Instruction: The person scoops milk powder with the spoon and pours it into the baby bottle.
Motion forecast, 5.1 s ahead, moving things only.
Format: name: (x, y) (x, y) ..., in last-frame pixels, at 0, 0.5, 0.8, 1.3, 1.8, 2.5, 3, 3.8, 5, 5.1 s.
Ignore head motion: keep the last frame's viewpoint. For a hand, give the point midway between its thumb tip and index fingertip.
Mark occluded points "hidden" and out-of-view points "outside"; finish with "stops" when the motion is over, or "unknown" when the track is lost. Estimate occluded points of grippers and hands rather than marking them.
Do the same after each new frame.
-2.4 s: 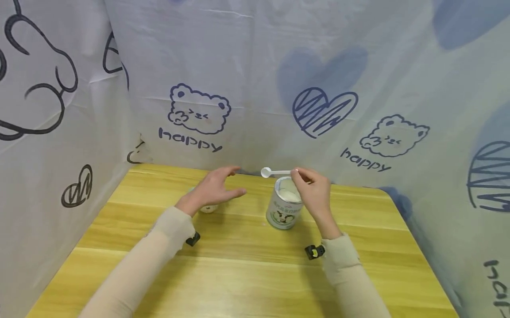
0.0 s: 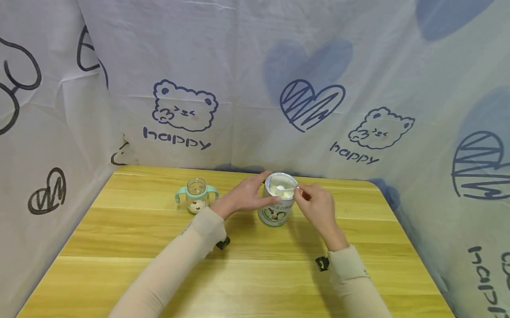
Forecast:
right hand: (292, 189) (287, 187) (285, 188) (282, 191) (282, 192) (287, 190) (289, 188) (295, 182) stops

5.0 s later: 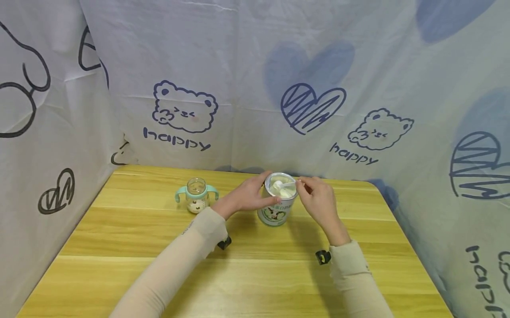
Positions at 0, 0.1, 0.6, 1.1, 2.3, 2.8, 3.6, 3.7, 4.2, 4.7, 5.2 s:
white plastic measuring spoon: (287, 184) (287, 185) (288, 186) (291, 183) (273, 172) (254, 170) (227, 170) (225, 171) (214, 173) (209, 176) (207, 178)
left hand: (276, 184) (276, 184) (275, 184) (274, 184) (238, 171) (218, 172) (196, 181) (195, 182) (193, 187) stops
right hand: (293, 181) (293, 182) (295, 182) (302, 179) (286, 169) (267, 167) (241, 167) (239, 167) (227, 168) (222, 171) (218, 174)

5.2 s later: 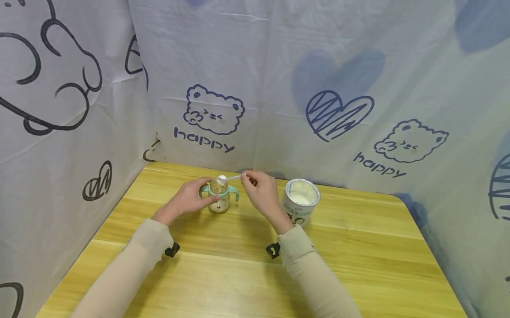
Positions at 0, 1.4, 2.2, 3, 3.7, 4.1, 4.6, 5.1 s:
right hand: (241, 174) (235, 186) (235, 187) (234, 189) (240, 181) (238, 184) (236, 190) (236, 190)

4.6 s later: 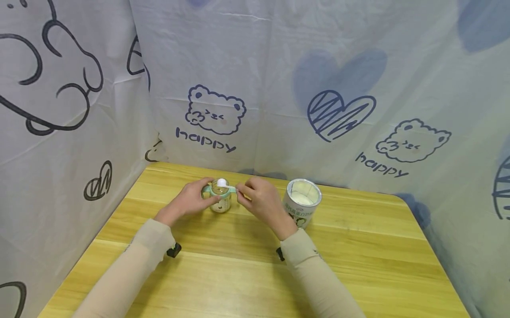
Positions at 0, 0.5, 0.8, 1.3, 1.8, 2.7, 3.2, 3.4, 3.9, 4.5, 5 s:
white plastic measuring spoon: (227, 185) (227, 186) (229, 184) (233, 181) (245, 176) (280, 172) (297, 176) (303, 178) (314, 184) (316, 189) (311, 193)
left hand: (219, 187) (219, 187) (219, 187) (221, 183) (229, 178) (250, 175) (263, 176) (269, 177) (281, 180) (291, 186) (294, 187)
right hand: (237, 190) (237, 190) (239, 187) (243, 183) (255, 179) (289, 175) (306, 179) (311, 181) (322, 187) (325, 191) (317, 193)

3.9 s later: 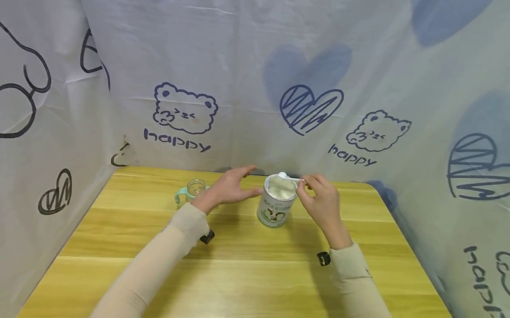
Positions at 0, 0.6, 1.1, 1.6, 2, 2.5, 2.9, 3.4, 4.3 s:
white plastic measuring spoon: (290, 178) (292, 184) (288, 188) (285, 189) (283, 189) (283, 191) (282, 194) stops
left hand: (258, 177) (268, 182) stops
right hand: (298, 181) (300, 185) (294, 187) (290, 187) (287, 187) (286, 190) stops

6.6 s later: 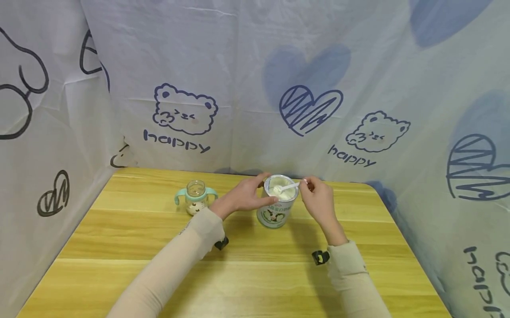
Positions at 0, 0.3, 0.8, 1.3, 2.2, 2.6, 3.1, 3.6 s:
white plastic measuring spoon: (288, 186) (289, 185) (290, 181) (281, 176) (251, 172) (239, 171) (223, 172) (215, 174)
left hand: (272, 184) (271, 184) (269, 181) (257, 177) (225, 174) (211, 176) (200, 181) (196, 185)
right hand: (298, 182) (299, 181) (301, 177) (293, 171) (262, 166) (250, 165) (235, 166) (227, 168)

